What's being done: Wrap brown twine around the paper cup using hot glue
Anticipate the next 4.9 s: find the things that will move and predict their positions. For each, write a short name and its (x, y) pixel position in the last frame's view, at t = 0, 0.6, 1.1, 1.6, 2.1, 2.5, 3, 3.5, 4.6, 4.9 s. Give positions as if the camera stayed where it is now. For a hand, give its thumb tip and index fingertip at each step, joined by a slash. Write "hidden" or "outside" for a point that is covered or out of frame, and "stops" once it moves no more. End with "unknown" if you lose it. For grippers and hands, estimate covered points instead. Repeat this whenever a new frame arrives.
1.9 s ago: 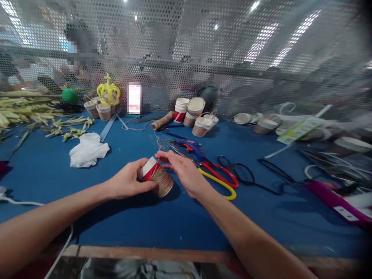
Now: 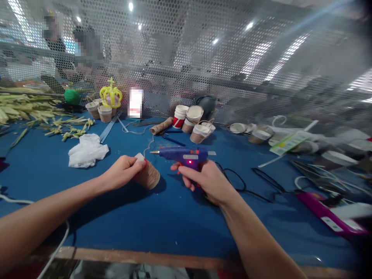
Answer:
blue hot glue gun: (186, 157) (179, 168) (176, 170) (173, 174) (169, 180) (172, 177) (172, 177) (176, 171) (176, 174) (178, 172)
left hand: (146, 161)/(140, 176) (145, 157)/(148, 170) (145, 158)/(147, 171) (144, 158)/(149, 169) (145, 156)/(153, 169) (146, 157)/(152, 168) (145, 158)/(151, 169) (145, 159)/(148, 171) stops
right hand: (178, 166)/(175, 169) (172, 177)/(183, 189) (171, 179)/(182, 190) (170, 182)/(172, 188) (169, 185)/(170, 189) (171, 183)/(172, 187) (172, 181)/(172, 187) (174, 179)/(182, 191) (174, 181)/(185, 192) (174, 179)/(186, 191)

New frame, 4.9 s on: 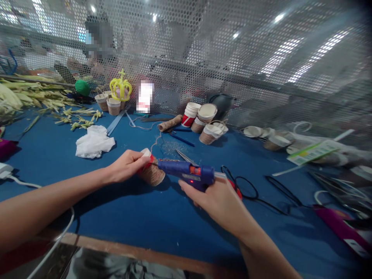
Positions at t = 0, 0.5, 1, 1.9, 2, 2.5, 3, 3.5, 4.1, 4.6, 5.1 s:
blue hot glue gun: (189, 172) (187, 174) (183, 180) (187, 172) (189, 170) (189, 170) (190, 166) (192, 164) (193, 168) (204, 147) (201, 146)
left hand: (151, 157)/(152, 170) (151, 158)/(152, 170) (151, 157)/(154, 168) (151, 157)/(149, 170) (150, 157)/(148, 170) (150, 157)/(150, 170) (151, 157)/(148, 172) (151, 157)/(147, 171) (151, 158)/(150, 170) (152, 158)/(145, 172) (153, 161)/(145, 174)
right hand: (181, 179)/(193, 193) (181, 180)/(189, 193) (180, 184)/(182, 191) (183, 178)/(186, 189) (182, 177)/(189, 188) (181, 177)/(191, 188) (182, 173)/(189, 186) (181, 171)/(191, 189) (181, 177)/(189, 190) (196, 154)/(198, 154) (193, 149)/(193, 149)

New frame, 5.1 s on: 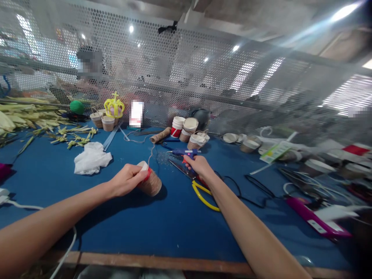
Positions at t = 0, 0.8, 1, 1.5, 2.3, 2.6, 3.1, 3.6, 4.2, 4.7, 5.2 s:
twine-wrapped red paper cup: (149, 181) (150, 181) (150, 181) (153, 189) (151, 191) (152, 194) (155, 195) (155, 195) (155, 195) (155, 196) (155, 189)
brown twine strand: (151, 154) (151, 154) (151, 154) (160, 170) (163, 175) (162, 175) (161, 176) (161, 177) (161, 177) (160, 172) (158, 163)
left hand: (149, 171)/(143, 184) (148, 171)/(142, 184) (149, 173)/(141, 186) (152, 170)/(146, 186) (153, 171)/(149, 187) (154, 174)/(148, 190) (154, 177)/(148, 194) (153, 178)/(143, 195) (153, 178)/(144, 195) (152, 181)/(141, 196) (151, 171)/(143, 187)
right hand: (183, 158)/(183, 157) (179, 157)/(180, 160) (158, 157)/(153, 167) (163, 158)/(162, 165) (168, 163)/(167, 170) (167, 162)/(166, 169) (164, 163)/(163, 172) (162, 165)/(162, 174) (161, 166)/(162, 175) (156, 171)/(158, 180) (157, 166)/(155, 178)

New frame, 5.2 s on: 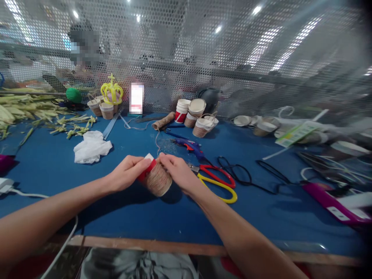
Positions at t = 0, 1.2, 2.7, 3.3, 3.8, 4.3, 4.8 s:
twine-wrapped red paper cup: (156, 177) (154, 160) (150, 164) (154, 178) (152, 170) (150, 169) (146, 165)
blue hot glue gun: (191, 146) (191, 146) (191, 146) (191, 146) (190, 144) (194, 134) (182, 166)
brown twine strand: (158, 150) (153, 141) (153, 141) (148, 148) (147, 139) stops
left hand: (151, 159)/(144, 175) (155, 172)/(157, 169) (152, 155)/(151, 160) (157, 165)/(147, 178) (152, 152)/(150, 169) (150, 150)/(149, 166) (148, 145)/(147, 162)
right hand: (159, 153)/(157, 166) (157, 161)/(156, 153) (152, 175)/(151, 156) (160, 154)/(146, 151) (191, 146)/(194, 148) (193, 146)/(194, 144) (173, 175)/(176, 183)

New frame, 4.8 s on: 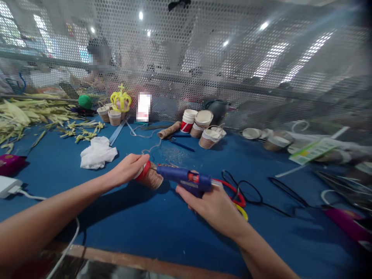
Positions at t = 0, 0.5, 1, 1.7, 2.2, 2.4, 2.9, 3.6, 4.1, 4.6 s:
blue hot glue gun: (187, 179) (182, 182) (180, 186) (180, 188) (181, 189) (185, 184) (187, 182) (186, 183) (186, 181) (181, 192)
right hand: (177, 188)/(180, 197) (175, 190)/(173, 185) (176, 194)/(175, 197) (176, 194)/(179, 200) (178, 195)/(178, 199) (180, 190)/(177, 195) (189, 191)/(176, 192) (190, 191)/(177, 191) (188, 189)/(176, 192) (178, 196)/(181, 204)

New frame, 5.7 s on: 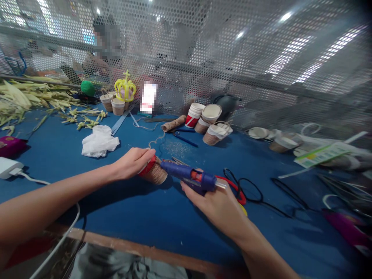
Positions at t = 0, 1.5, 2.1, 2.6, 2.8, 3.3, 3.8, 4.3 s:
twine-wrapped red paper cup: (153, 170) (155, 171) (157, 173) (159, 182) (161, 186) (164, 188) stops
blue hot glue gun: (191, 176) (190, 150) (209, 159) stops
brown twine strand: (157, 139) (157, 139) (164, 154) (169, 165) (168, 167) (168, 168) (167, 168) (167, 160)
left hand: (156, 151)/(154, 166) (156, 153)/(149, 167) (160, 157)/(149, 170) (163, 160)/(159, 172) (164, 164)/(158, 176) (166, 167)/(156, 181) (166, 168)/(158, 181) (164, 170)/(158, 184)
right hand: (191, 185)/(178, 186) (194, 149)/(197, 157) (165, 144)/(162, 149) (176, 149)/(174, 156) (174, 150)/(172, 158) (171, 151)/(170, 160) (167, 155)/(167, 163) (163, 159)/(166, 169)

